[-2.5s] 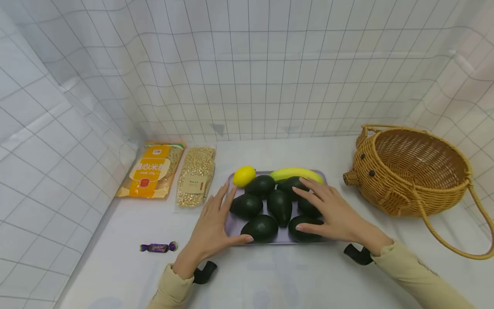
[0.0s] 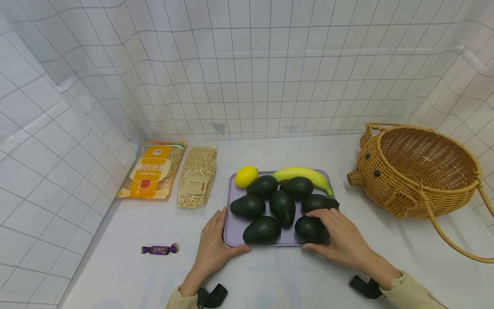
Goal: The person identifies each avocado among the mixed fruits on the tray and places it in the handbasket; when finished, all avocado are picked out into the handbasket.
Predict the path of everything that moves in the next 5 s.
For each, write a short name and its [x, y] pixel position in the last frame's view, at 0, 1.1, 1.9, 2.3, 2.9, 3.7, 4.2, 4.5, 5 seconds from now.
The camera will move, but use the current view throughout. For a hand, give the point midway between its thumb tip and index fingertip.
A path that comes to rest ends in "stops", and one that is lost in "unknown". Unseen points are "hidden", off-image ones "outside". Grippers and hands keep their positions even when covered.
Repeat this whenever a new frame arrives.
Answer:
dark green avocado: [312, 229] [326, 205] [355, 174] [375, 156] [410, 133] [424, 127] [421, 137] [419, 142] [414, 151]
right hand: [297, 231] [319, 205] [355, 173] [375, 155] [409, 128] [418, 117] [416, 124] [412, 130] [406, 140]

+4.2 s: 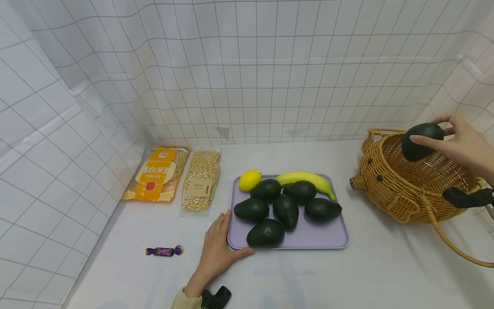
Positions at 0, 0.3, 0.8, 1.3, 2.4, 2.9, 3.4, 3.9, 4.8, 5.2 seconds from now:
dark green avocado: [422, 142] [420, 147] [416, 156] hidden hidden hidden hidden hidden hidden hidden
dark green avocado: [322, 210] [322, 210] [322, 210] [322, 210] [322, 210] [322, 210] [321, 213] [321, 215] [319, 221] [319, 216]
right hand: [417, 129] [413, 135] [407, 145] [393, 148] [312, 203] [308, 208] [307, 211] [307, 215] [303, 221] [305, 214]

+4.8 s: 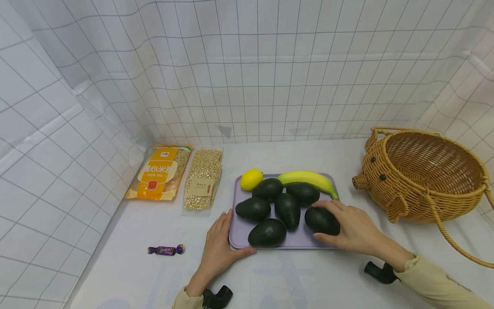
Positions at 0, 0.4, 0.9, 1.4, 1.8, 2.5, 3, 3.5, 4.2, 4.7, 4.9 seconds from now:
dark green avocado: [322, 221] [322, 216] [330, 205] [349, 188] [369, 173] [415, 147] [434, 140] [432, 144] [426, 150] [425, 151] [406, 173]
right hand: [305, 221] [307, 214] [318, 204] [339, 188] [362, 175] [409, 145] [427, 131] [424, 135] [419, 138] [416, 139] [411, 144]

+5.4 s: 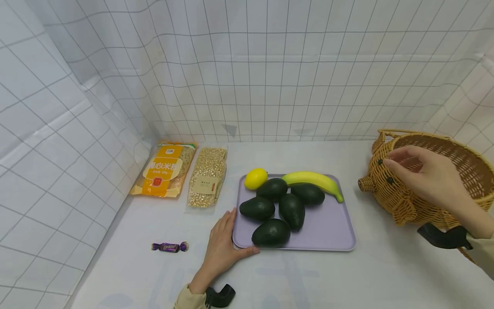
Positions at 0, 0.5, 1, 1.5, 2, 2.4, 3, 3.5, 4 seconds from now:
dark green avocado: [308, 194] [308, 194] [308, 194] [308, 194] [308, 194] [309, 195] [314, 200] [318, 204] [324, 206]
right hand: [378, 162] [332, 177] [306, 183] [298, 185] [298, 188] [299, 190] [304, 197] [308, 202] [314, 201]

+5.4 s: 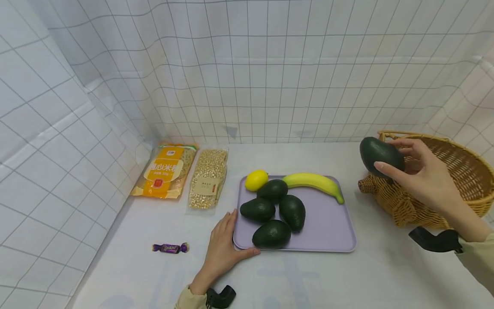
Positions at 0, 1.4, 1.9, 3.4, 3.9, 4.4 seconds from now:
dark green avocado: [382, 158] [440, 147] [437, 153] [421, 173] stops
right hand: [378, 157] [431, 141] [431, 145] [325, 185] [295, 197] [281, 204]

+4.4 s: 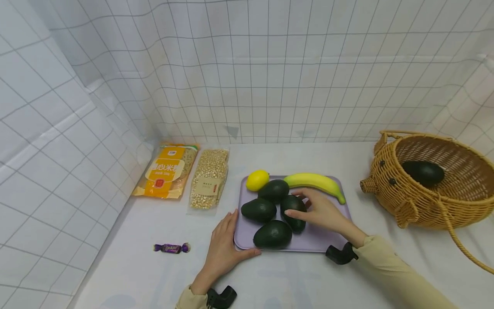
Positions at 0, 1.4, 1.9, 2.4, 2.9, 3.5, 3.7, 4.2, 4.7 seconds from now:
dark green avocado: [293, 213] [313, 215] [328, 204] [344, 188] [375, 167] [417, 149] [428, 147] [441, 146] [444, 148]
right hand: [282, 204] [300, 207] [317, 197] [335, 182] [369, 161] [411, 140] [424, 136] [437, 135] [437, 135]

